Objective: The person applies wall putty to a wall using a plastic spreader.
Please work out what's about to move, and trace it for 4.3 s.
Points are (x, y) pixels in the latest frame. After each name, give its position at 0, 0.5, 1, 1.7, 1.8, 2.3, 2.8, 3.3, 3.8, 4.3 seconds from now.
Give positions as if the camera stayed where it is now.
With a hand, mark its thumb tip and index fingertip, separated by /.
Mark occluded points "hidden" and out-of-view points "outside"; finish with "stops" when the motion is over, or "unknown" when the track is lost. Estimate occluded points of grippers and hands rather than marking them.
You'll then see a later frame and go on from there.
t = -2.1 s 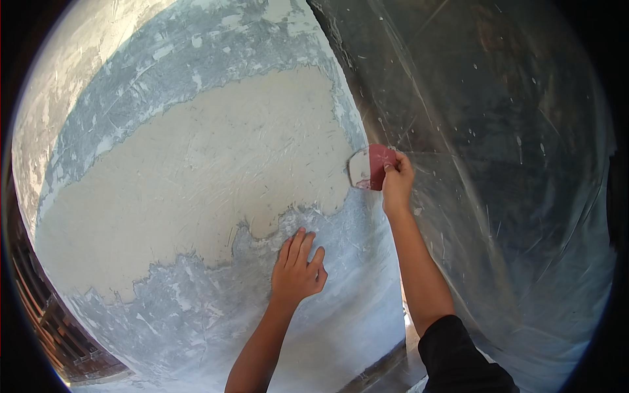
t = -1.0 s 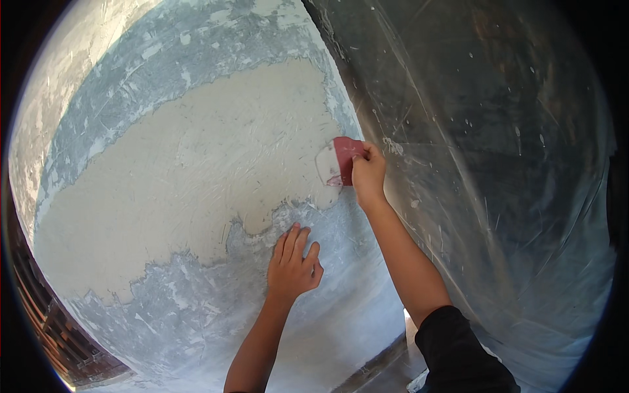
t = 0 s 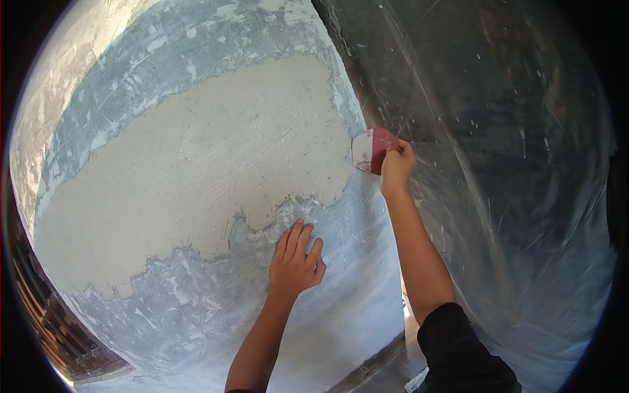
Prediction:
red plastic putty spreader: (374, 151) (362, 146) (346, 148) (375, 162) (365, 162) (339, 167) (361, 171) (366, 164) (368, 160) (399, 229)
right hand: (389, 149)/(389, 139) (382, 143)/(383, 133) (366, 142)/(366, 133) (387, 159)/(388, 152) (380, 159)/(380, 149) (358, 161)/(357, 152) (373, 169)/(374, 161) (378, 158)/(378, 149) (381, 156)/(382, 150) (414, 229)/(414, 221)

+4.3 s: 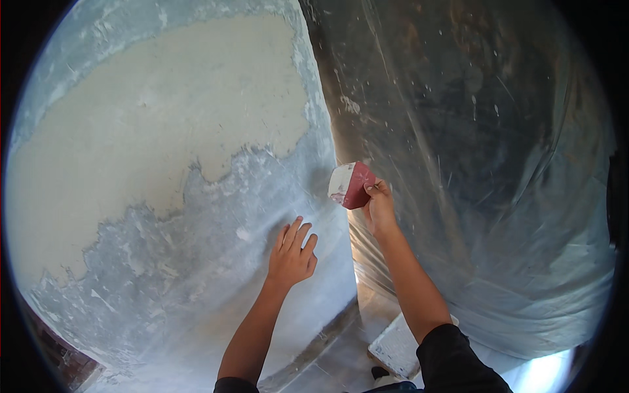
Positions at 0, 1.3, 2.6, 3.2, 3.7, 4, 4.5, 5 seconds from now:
red plastic putty spreader: (351, 185) (431, 355) (433, 334) (424, 348) (404, 340) (396, 305) (341, 216) (272, 166)
left hand: (308, 250)/(312, 238) (383, 366)/(387, 354) (386, 371)/(390, 361) (383, 375)/(387, 364) (367, 359)/(371, 347) (344, 334)/(348, 321) (276, 267)/(279, 251) (225, 229)/(227, 210)
right hand: (365, 184)/(365, 177) (439, 355)/(440, 352) (438, 333)/(439, 327) (430, 343)/(433, 338) (411, 338)/(410, 333) (403, 305)/(402, 295) (356, 222)/(360, 207) (289, 183)/(285, 167)

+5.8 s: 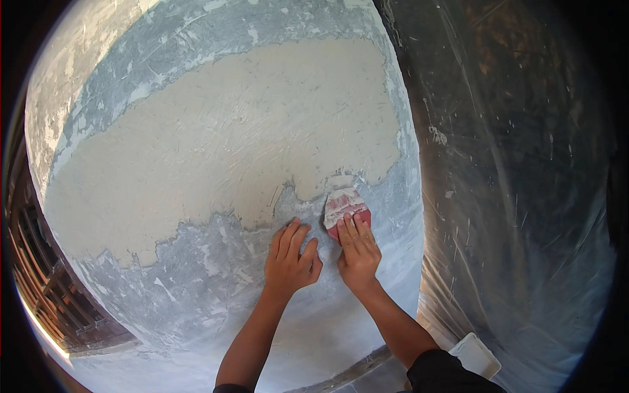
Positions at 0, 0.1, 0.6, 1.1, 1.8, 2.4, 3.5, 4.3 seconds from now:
red plastic putty spreader: (345, 211) (351, 212) (350, 198) (378, 189) (367, 167) (363, 176) (382, 180) (377, 162)
right hand: (348, 240)/(341, 220) (361, 240)/(356, 220) (357, 212)/(357, 204) (393, 194)/(394, 185) (381, 169)/(378, 155) (381, 176)/(382, 163) (395, 182)/(393, 170) (385, 149)/(376, 142)

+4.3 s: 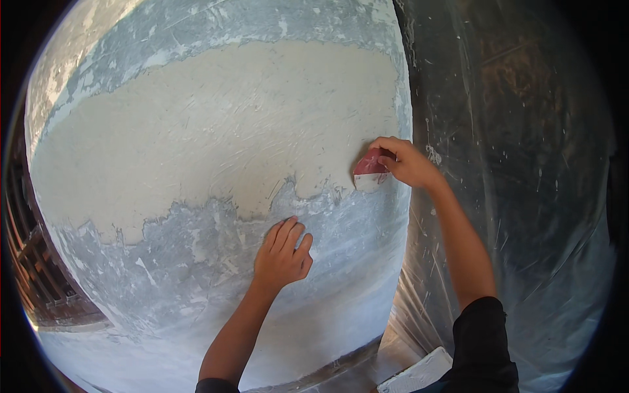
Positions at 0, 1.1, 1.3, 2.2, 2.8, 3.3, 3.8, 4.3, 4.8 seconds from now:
red plastic putty spreader: (372, 170) (406, 166) (408, 190) (358, 188) (344, 203) (352, 190) (340, 204) (349, 196) (379, 204)
right hand: (382, 159)/(374, 151) (414, 168)/(413, 159) (407, 204)/(413, 201) (343, 207)/(349, 209) (330, 221)/(337, 225) (336, 211)/(342, 214) (329, 221)/(335, 225) (334, 219)/(340, 223) (387, 205)/(393, 202)

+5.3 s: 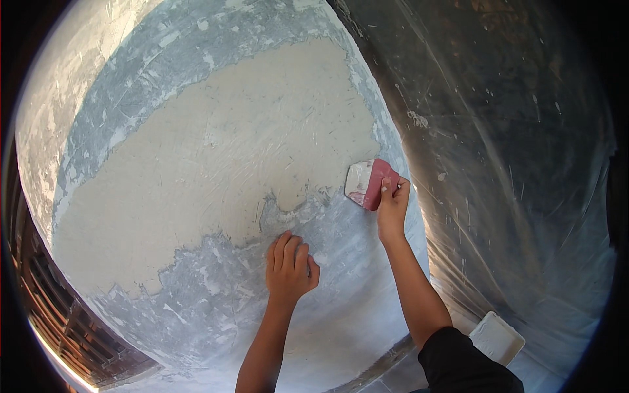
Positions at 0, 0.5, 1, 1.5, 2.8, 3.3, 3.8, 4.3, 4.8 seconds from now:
red plastic putty spreader: (371, 184) (356, 181) (384, 188) (387, 187) (357, 191) (361, 188) (345, 206) (344, 207) (406, 173)
right hand: (383, 177)/(383, 177) (375, 178)/(378, 179) (394, 182)/(396, 184) (400, 180)/(401, 182) (352, 216)/(356, 214) (355, 211)/(358, 210) (346, 226)/(350, 226) (350, 224)/(351, 225) (420, 165)/(418, 169)

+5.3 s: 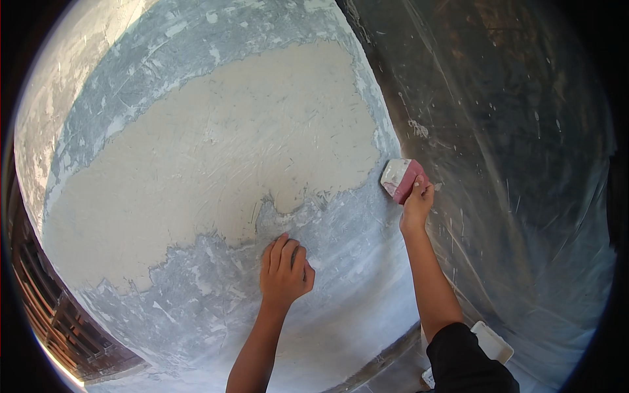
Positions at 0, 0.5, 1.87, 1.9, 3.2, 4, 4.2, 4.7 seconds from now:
red plastic putty spreader: (404, 181) (376, 184) (461, 344) (465, 348) (478, 356) (477, 365) (472, 373) (466, 362)
left hand: (301, 261)/(301, 250) (301, 260)/(302, 249) (412, 371)/(418, 360) (412, 374)/(419, 363) outside/(441, 383) outside outside (423, 391)/(427, 379)
right hand: (419, 175)/(414, 177) (393, 180)/(394, 176) (467, 346)/(470, 340) (470, 349)/(473, 343) (481, 355)/(481, 352) (480, 362)/(482, 357) (478, 367)/(481, 362) (473, 358)/(471, 353)

